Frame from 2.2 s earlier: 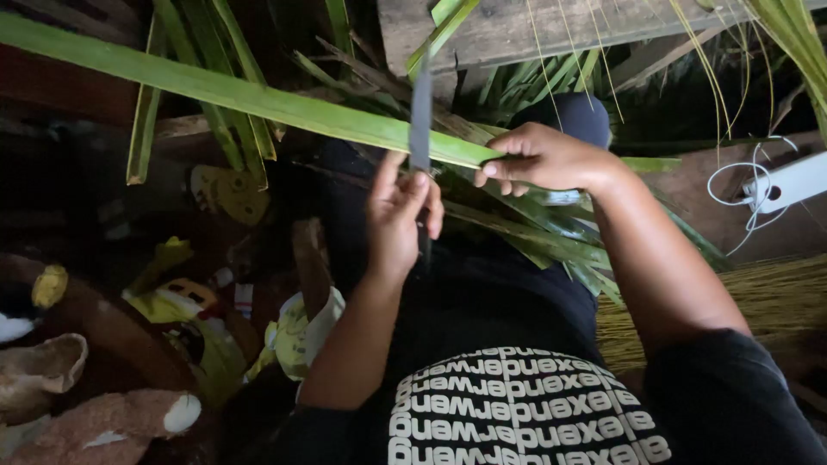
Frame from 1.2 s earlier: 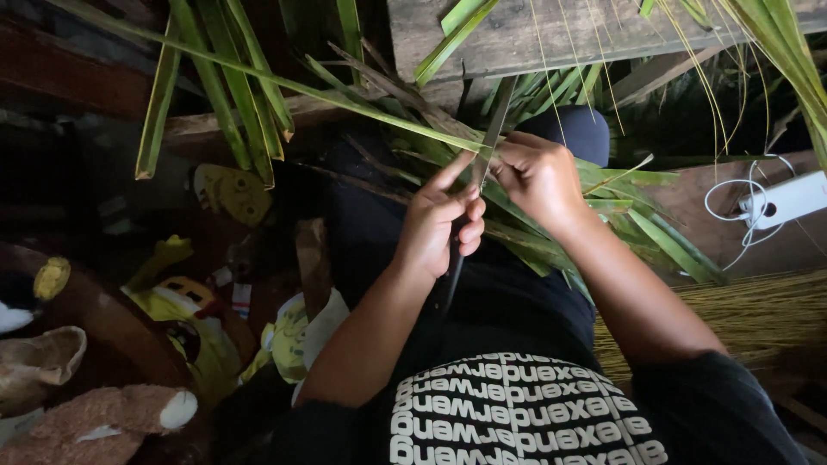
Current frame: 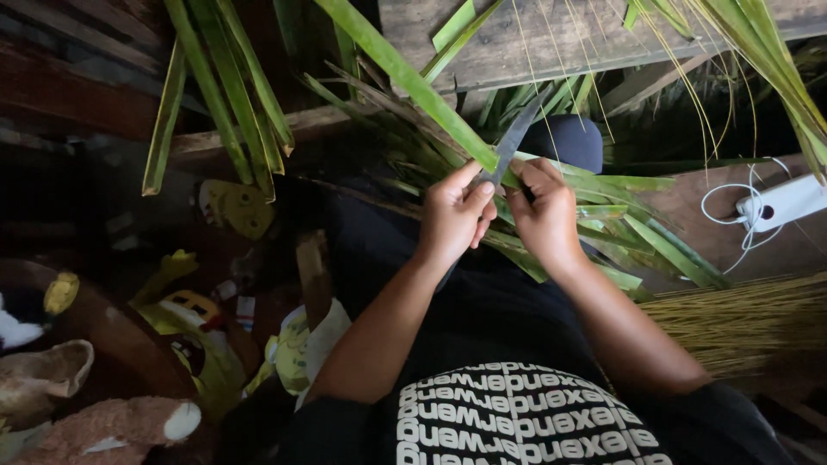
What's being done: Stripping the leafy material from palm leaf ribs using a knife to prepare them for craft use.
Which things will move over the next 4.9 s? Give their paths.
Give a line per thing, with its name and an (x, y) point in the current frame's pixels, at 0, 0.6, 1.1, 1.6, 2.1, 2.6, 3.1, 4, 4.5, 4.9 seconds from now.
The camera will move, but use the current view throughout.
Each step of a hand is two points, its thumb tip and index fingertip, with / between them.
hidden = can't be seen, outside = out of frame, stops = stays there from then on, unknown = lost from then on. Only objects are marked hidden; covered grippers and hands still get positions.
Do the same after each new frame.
knife with black handle: (494, 178) (452, 147) (454, 149) (463, 154) (443, 149) (457, 157) (466, 160) (433, 150) (457, 155) (447, 151)
palm leaflet with thin rib: (420, 90) (390, 104) (369, 111) (378, 110) (382, 124) (409, 130) (424, 140) (404, 144) stops
left hand: (488, 188)/(487, 158) (451, 165)/(456, 143) (450, 173)/(447, 146) (459, 180)/(457, 155) (440, 174)/(442, 151) (455, 182)/(456, 161) (457, 185)/(462, 163) (435, 171)/(441, 160) (453, 180)/(450, 150) (445, 179)/(436, 147)
right hand: (513, 187)/(507, 175) (503, 200)/(496, 174) (479, 168)/(470, 162) (485, 175)/(490, 172) (489, 178)/(489, 174) (449, 185)/(449, 171) (484, 173)/(485, 168) (497, 192)/(489, 186) (475, 164)/(474, 155) (482, 170)/(482, 161)

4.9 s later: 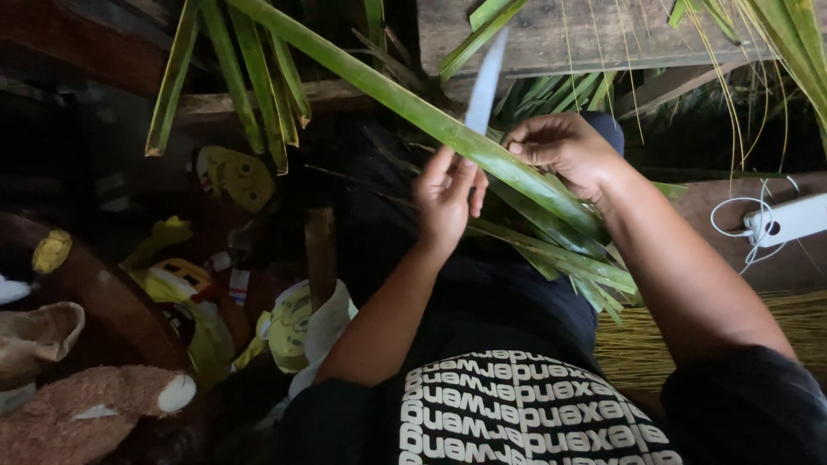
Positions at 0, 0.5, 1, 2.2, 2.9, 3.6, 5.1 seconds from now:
knife with black handle: (473, 132) (441, 133) (434, 135) (433, 141) (442, 147) (434, 145) (482, 157)
palm leaflet with thin rib: (426, 116) (402, 130) (403, 137) (453, 163) (470, 169) (471, 165) (502, 135)
left hand: (468, 161)/(461, 127) (444, 159)/(436, 130) (438, 162)/(427, 131) (438, 164)/(427, 134) (443, 168)/(436, 137) (438, 167)/(429, 138) (481, 173)/(470, 120)
right hand: (506, 155)/(507, 146) (487, 155)/(482, 145) (485, 159)/(491, 150) (504, 172)/(507, 168) (493, 166)/(498, 164) (475, 163)/(476, 156) (501, 141)/(503, 131)

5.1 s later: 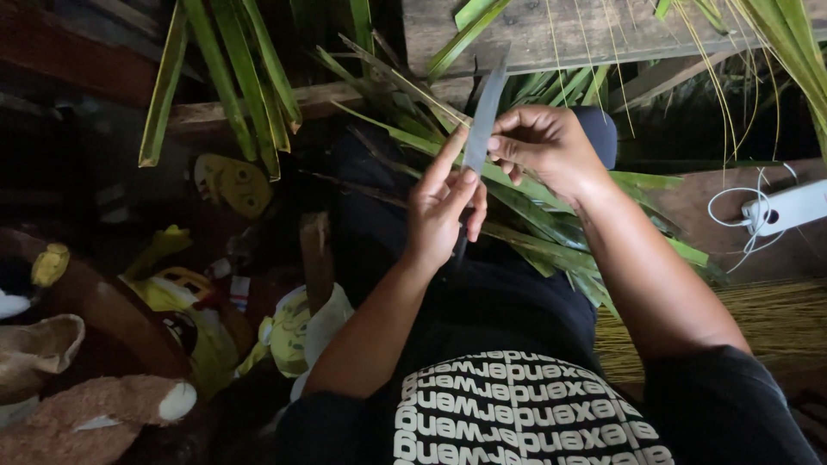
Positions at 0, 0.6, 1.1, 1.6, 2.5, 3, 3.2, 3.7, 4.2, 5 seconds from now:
knife with black handle: (472, 160) (454, 154) (465, 159) (456, 154) (432, 147) (481, 169) (473, 162) (440, 154) (471, 160) (432, 155)
palm leaflet with thin rib: (491, 138) (486, 144) (485, 137) (482, 145) (486, 152) (498, 144) (489, 142) (483, 142) (486, 130) (471, 130)
left hand: (471, 176)/(459, 125) (451, 165)/(435, 120) (472, 178)/(452, 123) (456, 166)/(442, 125) (431, 158)/(411, 118) (485, 181)/(463, 129) (475, 177)/(458, 131) (445, 167)/(429, 124) (474, 172)/(449, 122) (436, 161)/(411, 120)
right hand: (490, 144)/(492, 134) (490, 151)/(491, 145) (487, 143)/(491, 139) (488, 154)/(490, 147) (494, 162)/(494, 155) (491, 144)/(491, 137) (486, 143)/(490, 136) (488, 146)/(491, 141) (489, 136)/(494, 131) (476, 135)/(478, 131)

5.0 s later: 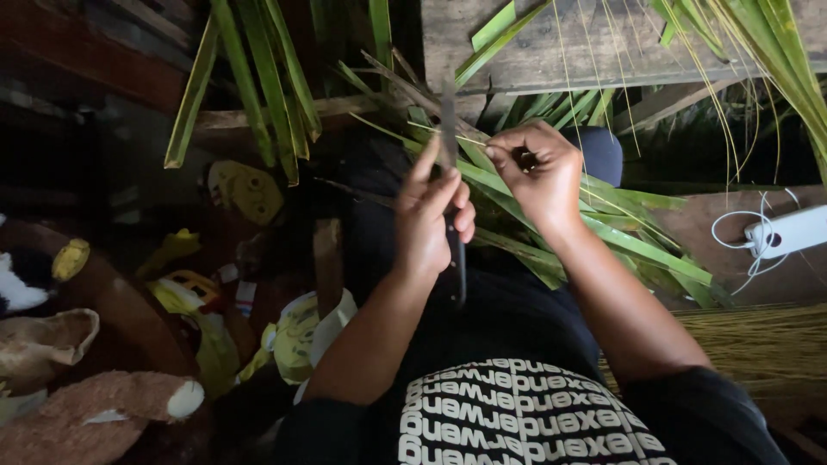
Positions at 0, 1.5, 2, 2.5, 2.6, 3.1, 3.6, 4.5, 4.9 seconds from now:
knife with black handle: (448, 168) (486, 181) (451, 167) (492, 182) (492, 183) (476, 168) (417, 147) (487, 182) (491, 185)
palm leaflet with thin rib: (487, 145) (503, 154) (499, 156) (504, 160) (503, 160) (499, 161) (501, 161) (503, 156) (509, 157)
left hand: (453, 174)/(430, 133) (489, 191)/(476, 144) (452, 175)/(437, 134) (495, 198)/(483, 139) (494, 197)/(484, 140) (473, 187)/(466, 140) (421, 164)/(399, 120) (486, 193)/(472, 146) (489, 194)/(475, 147)
right hand: (492, 150)/(494, 146) (500, 161)/(506, 157) (503, 163)/(506, 157) (509, 164)/(508, 157) (510, 163)/(509, 157) (507, 164)/(506, 158) (508, 164)/(507, 157) (497, 164)/(502, 156) (504, 162)/(506, 153)

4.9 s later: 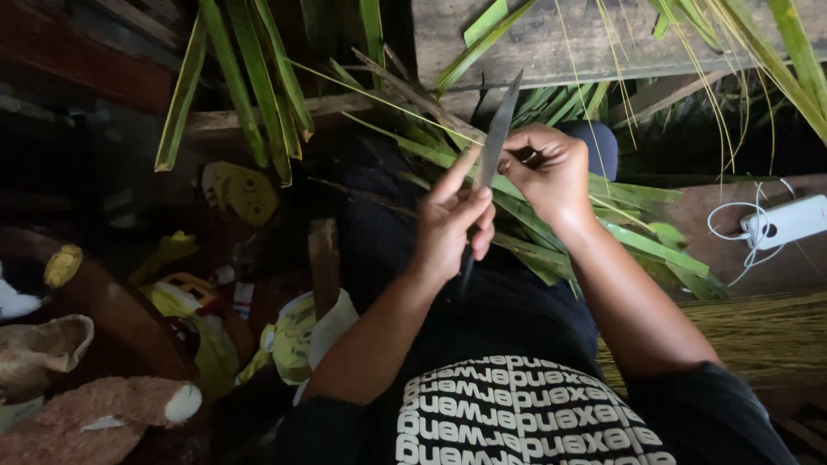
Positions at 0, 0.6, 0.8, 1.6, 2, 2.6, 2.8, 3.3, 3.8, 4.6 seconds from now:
knife with black handle: (483, 181) (450, 165) (468, 175) (461, 170) (458, 169) (438, 161) (478, 181) (474, 178) (473, 172) (455, 162)
palm leaflet with thin rib: (501, 152) (485, 154) (486, 155) (484, 155) (485, 158) (493, 149) (493, 153) (490, 151) (488, 152) (487, 158)
left hand: (482, 190)/(467, 143) (452, 176)/(435, 133) (470, 185)/(454, 141) (462, 181)/(447, 139) (462, 181)/(449, 141) (444, 174)/(413, 130) (480, 192)/(463, 141) (476, 189)/(463, 143) (476, 186)/(460, 141) (456, 177)/(442, 130)
right hand: (496, 158)/(498, 148) (488, 161)/(491, 154) (487, 161)/(490, 157) (487, 161)/(490, 156) (488, 163)/(491, 159) (498, 156)/(498, 153) (493, 156)/(491, 154) (495, 159)/(493, 157) (494, 158)/(496, 158) (507, 168)/(504, 165)

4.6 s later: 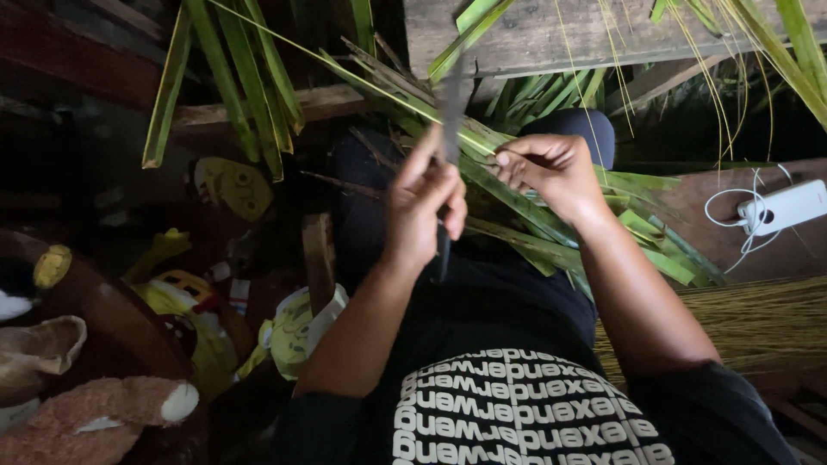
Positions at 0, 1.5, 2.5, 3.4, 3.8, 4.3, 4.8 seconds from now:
knife with black handle: (448, 155) (479, 171) (443, 154) (454, 168) (426, 162) (396, 158) (439, 166)
palm leaflet with thin rib: (481, 150) (473, 136) (474, 148) (467, 152) stops
left hand: (449, 170)/(434, 122) (480, 183)/(463, 128) (443, 165)/(429, 123) (456, 181)/(445, 141) (430, 166)/(420, 132) (398, 160)/(376, 125) (442, 179)/(421, 135)
right hand: (502, 160)/(499, 157) (494, 151)/(489, 154) (489, 156)/(485, 158) (480, 164)/(477, 164) (481, 165)/(479, 165) (488, 169)/(484, 169) (482, 168)/(476, 165)

